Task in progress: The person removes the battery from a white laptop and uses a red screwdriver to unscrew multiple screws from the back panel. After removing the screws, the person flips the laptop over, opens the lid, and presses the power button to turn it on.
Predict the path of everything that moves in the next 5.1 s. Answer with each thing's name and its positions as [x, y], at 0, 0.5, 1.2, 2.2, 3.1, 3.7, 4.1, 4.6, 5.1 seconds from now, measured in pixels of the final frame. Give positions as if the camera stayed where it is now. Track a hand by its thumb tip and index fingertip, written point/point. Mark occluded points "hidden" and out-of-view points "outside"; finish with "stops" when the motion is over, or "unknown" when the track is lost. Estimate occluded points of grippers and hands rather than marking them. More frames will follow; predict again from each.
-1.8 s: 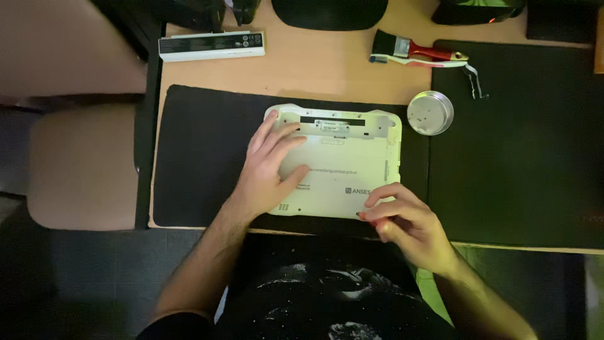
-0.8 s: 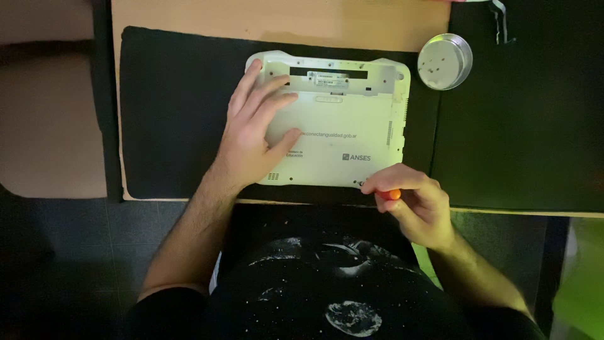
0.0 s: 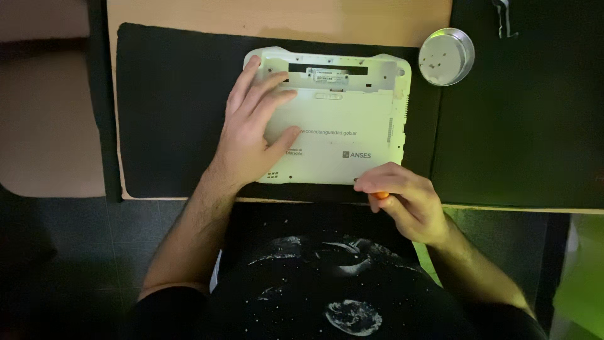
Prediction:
red screwdriver: [378, 194] [378, 194] [377, 195] [379, 193] [376, 193] [367, 193] [387, 179] [464, 116] [502, 81]
right hand: [383, 199]/[364, 187] [391, 197]/[362, 193] [391, 193]/[363, 194] [383, 191]/[363, 191] [355, 219]/[373, 184] [350, 193]/[351, 182] [367, 182]/[375, 168] [432, 109]/[433, 111] [481, 70]/[484, 66]

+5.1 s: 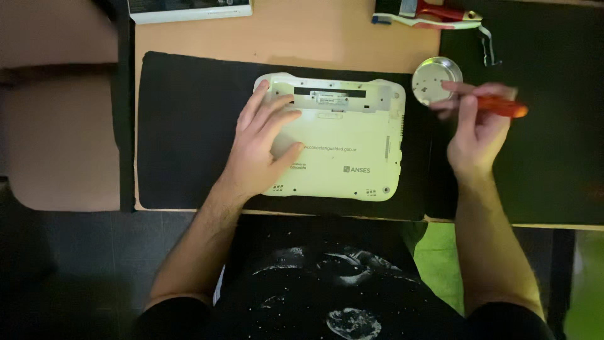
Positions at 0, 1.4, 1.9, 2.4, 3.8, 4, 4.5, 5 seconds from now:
red screwdriver: [489, 103] [414, 185] [311, 187] hidden [297, 213] [300, 209] [300, 205] [295, 210]
left hand: [299, 142]/[298, 118] [287, 141]/[296, 117] [288, 188]/[306, 154] [306, 201]/[306, 161] stops
right hand: [469, 93]/[472, 90] [398, 190]/[387, 169] [304, 196]/[301, 184] [296, 200]/[284, 194] [294, 213]/[284, 214] [289, 229]/[289, 203] [290, 224]/[295, 201] [288, 213]/[282, 212]

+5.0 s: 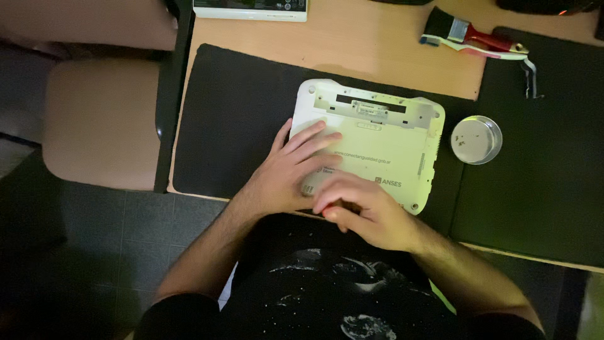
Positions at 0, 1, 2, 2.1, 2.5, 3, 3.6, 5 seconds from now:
red screwdriver: [328, 210] [333, 207] [334, 201] [334, 197] [345, 187] [382, 179] [523, 167] [300, 181]
left hand: [332, 204]/[339, 164] [334, 207]/[340, 164] [335, 211]/[340, 163] [339, 200]/[342, 163] [334, 205]/[343, 161] [334, 207]/[340, 162] [331, 207]/[337, 166] [305, 202]/[295, 141]
right hand: [322, 212]/[315, 210] [318, 224]/[322, 203] [318, 224]/[325, 196] [325, 206]/[319, 192] [334, 198]/[327, 180] [387, 186]/[377, 172] [499, 153]/[500, 148] [291, 186]/[291, 176]

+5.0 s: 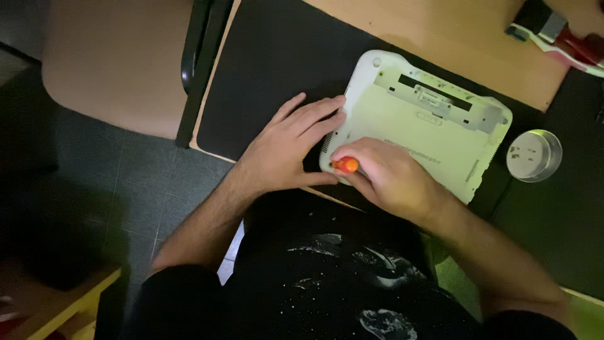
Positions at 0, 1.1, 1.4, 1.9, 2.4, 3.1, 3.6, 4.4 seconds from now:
red screwdriver: [344, 164] [341, 170] [338, 172] [345, 174] [336, 170] stops
right hand: [333, 168]/[336, 157] [335, 175]/[324, 165] [327, 187]/[336, 166] [329, 182]/[329, 176] [335, 172]/[330, 162] [335, 166]/[321, 166] [325, 182]/[325, 168] [323, 175]/[320, 173]

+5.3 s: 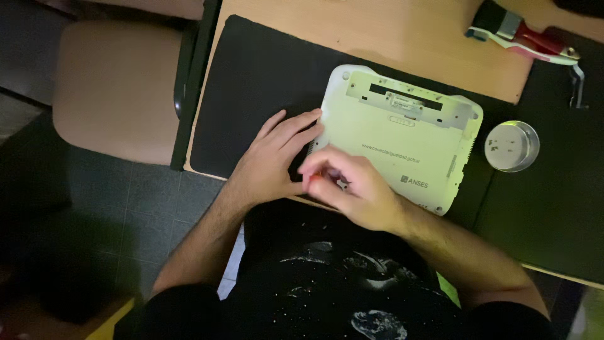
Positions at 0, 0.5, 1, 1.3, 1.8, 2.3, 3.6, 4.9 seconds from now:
white laptop: [391, 140] [391, 140] [391, 140] [391, 140] [391, 140] [391, 140] [386, 159] [383, 169]
red screwdriver: [315, 178] [314, 178] [326, 164] [335, 161] [417, 159] [567, 173] [496, 207] [468, 151]
left hand: [325, 189]/[321, 128] [326, 193]/[323, 128] [330, 191]/[324, 127] [328, 191]/[322, 128] [329, 191]/[323, 128] [323, 170]/[319, 123] [366, 166]/[358, 123] [357, 165]/[359, 127]
right hand: [305, 183]/[299, 175] [306, 187]/[303, 177] [320, 169]/[309, 164] [334, 161]/[323, 157] [424, 159]/[408, 145] [542, 160]/[537, 156] [474, 205]/[447, 204] [444, 145]/[470, 138]

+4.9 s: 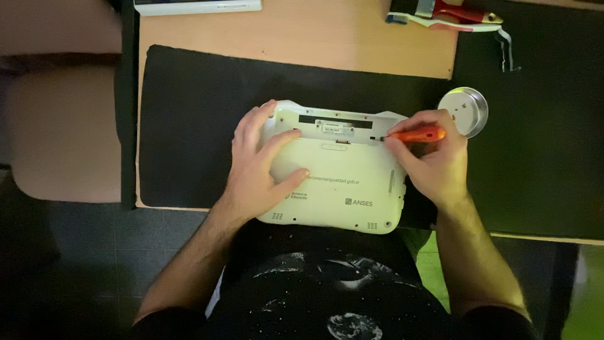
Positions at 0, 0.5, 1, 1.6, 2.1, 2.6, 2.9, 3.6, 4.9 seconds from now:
red screwdriver: [410, 136] [410, 139] [407, 144] [406, 143] [409, 137] [326, 130] [326, 134] [324, 135] [438, 167]
left hand: [306, 169]/[301, 132] [311, 173]/[302, 136] [312, 173]/[304, 136] [314, 181]/[302, 132] [306, 175]/[290, 130] [304, 170]/[283, 135] [303, 170]/[284, 135] [304, 170]/[286, 134] [273, 190]/[255, 144]
right hand: [388, 134]/[408, 123] [389, 131]/[411, 131] [389, 145]/[392, 134] [384, 139]/[393, 137] [380, 139]/[398, 135] [311, 134]/[319, 128] [310, 136]/[319, 130] [310, 134]/[316, 132] [399, 192]/[399, 173]

